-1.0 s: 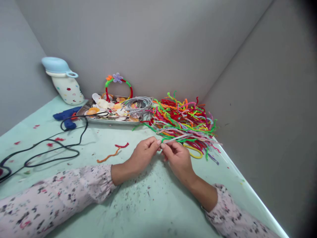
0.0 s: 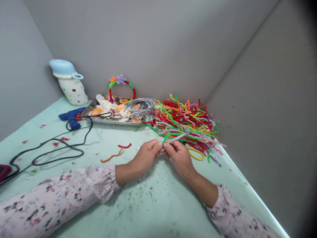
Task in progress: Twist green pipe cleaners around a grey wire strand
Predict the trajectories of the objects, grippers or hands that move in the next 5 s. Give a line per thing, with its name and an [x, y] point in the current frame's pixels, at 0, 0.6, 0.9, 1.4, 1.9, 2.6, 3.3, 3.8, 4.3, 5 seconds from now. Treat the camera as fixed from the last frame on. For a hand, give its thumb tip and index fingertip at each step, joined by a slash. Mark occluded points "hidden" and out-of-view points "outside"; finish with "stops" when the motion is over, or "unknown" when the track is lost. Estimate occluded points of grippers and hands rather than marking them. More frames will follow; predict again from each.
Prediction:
green pipe cleaner: [178, 134] [179, 135] [179, 136] [184, 136] [196, 143] [179, 138] [175, 157] [192, 155] [188, 170] [189, 169]
left hand: [163, 142]/[159, 153] [165, 146]/[162, 150] [165, 147]/[163, 150] [163, 149]/[163, 150] [163, 151]/[164, 152] [164, 149]/[163, 150] [161, 147]/[162, 147] stops
right hand: [164, 144]/[164, 147] [165, 143]/[165, 147] [169, 143]/[166, 144] [166, 145]/[165, 145] [166, 147]/[164, 151] [160, 151]/[162, 142] [163, 154]/[162, 149] [167, 148]/[163, 140] [164, 151]/[160, 145] [162, 152]/[164, 148]

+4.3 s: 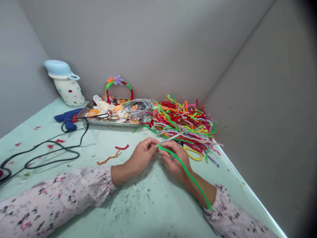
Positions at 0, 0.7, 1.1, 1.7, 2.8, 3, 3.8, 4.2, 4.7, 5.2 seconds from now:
green pipe cleaner: [186, 170] [187, 170] [188, 154] [182, 138] [183, 129] [182, 128] [187, 128] [192, 133] [188, 130] [197, 141]
grey wire strand: [172, 137] [172, 133] [172, 128] [170, 124] [168, 129] [168, 130] [171, 138] [172, 137] [171, 139] [171, 144]
left hand: [159, 147]/[160, 148] [161, 147]/[161, 147] [162, 148]/[161, 147] [161, 146]/[160, 146] [160, 143]/[158, 148] [160, 142]/[158, 148] [160, 140]/[154, 150] [162, 141]/[155, 151] [162, 143]/[157, 151] [164, 146]/[158, 154]
right hand: [162, 151]/[158, 145] [160, 153]/[162, 149] [158, 150]/[163, 153] [164, 147]/[162, 149] [163, 145]/[163, 147] [163, 145]/[162, 146] [163, 145]/[161, 148] [163, 144]/[161, 148] [163, 144]/[163, 143] [165, 143]/[164, 140]

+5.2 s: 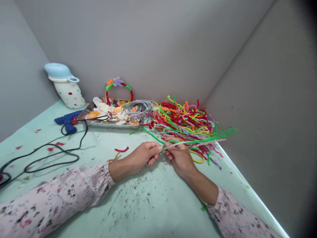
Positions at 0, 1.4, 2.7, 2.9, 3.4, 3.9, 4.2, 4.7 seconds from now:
green pipe cleaner: [198, 141] [185, 150] [170, 180] [171, 181] [170, 185] [168, 190] [168, 190] [167, 183]
grey wire strand: [171, 145] [162, 148] [163, 146] stops
left hand: [164, 148]/[159, 155] [160, 149]/[160, 151] [162, 149]/[163, 152] [162, 148]/[162, 153] [161, 146]/[155, 154] [159, 144]/[153, 153] stops
right hand: [166, 144]/[165, 141] [160, 154]/[161, 141] [162, 150]/[159, 146] [162, 151]/[158, 149] [163, 152]/[158, 149] [163, 154]/[157, 152] [163, 155]/[157, 152] [163, 155]/[159, 148]

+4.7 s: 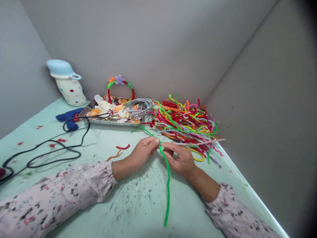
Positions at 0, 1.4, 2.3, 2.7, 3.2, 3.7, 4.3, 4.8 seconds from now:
green pipe cleaner: [168, 180] [172, 179] [170, 179] [169, 175] [168, 173] [167, 169] [169, 169] [166, 165]
grey wire strand: [162, 144] [168, 140] [168, 141] [168, 142] [168, 142] [168, 142] [167, 140] [166, 139]
right hand: [164, 153]/[160, 146] [173, 144]/[172, 140] [174, 143]/[172, 142] [174, 143]/[172, 142] [174, 143]/[172, 142] stops

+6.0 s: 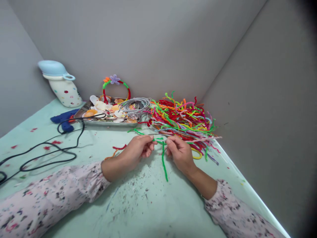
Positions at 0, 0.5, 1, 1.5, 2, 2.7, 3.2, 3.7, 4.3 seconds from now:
green pipe cleaner: [163, 157] [164, 145] [165, 142] [164, 127] [163, 127] [162, 127] [162, 127] [163, 125] [178, 145]
grey wire strand: [160, 136] [160, 142] [160, 142] [160, 141] [159, 140] [159, 140] [159, 139] [161, 139] [160, 150]
right hand: [168, 141]/[166, 144] [167, 140]/[165, 145] [167, 140]/[165, 145] [166, 140]/[165, 145] [165, 140]/[164, 144] [165, 139]/[164, 139] [165, 138]/[164, 140] [168, 146]/[168, 138] [161, 159]/[158, 149]

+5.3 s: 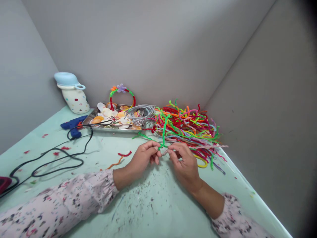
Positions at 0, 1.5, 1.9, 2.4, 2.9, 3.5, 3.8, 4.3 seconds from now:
green pipe cleaner: [164, 129] [164, 123] [165, 128] [158, 125] [162, 123] [177, 125] [177, 126] [174, 129]

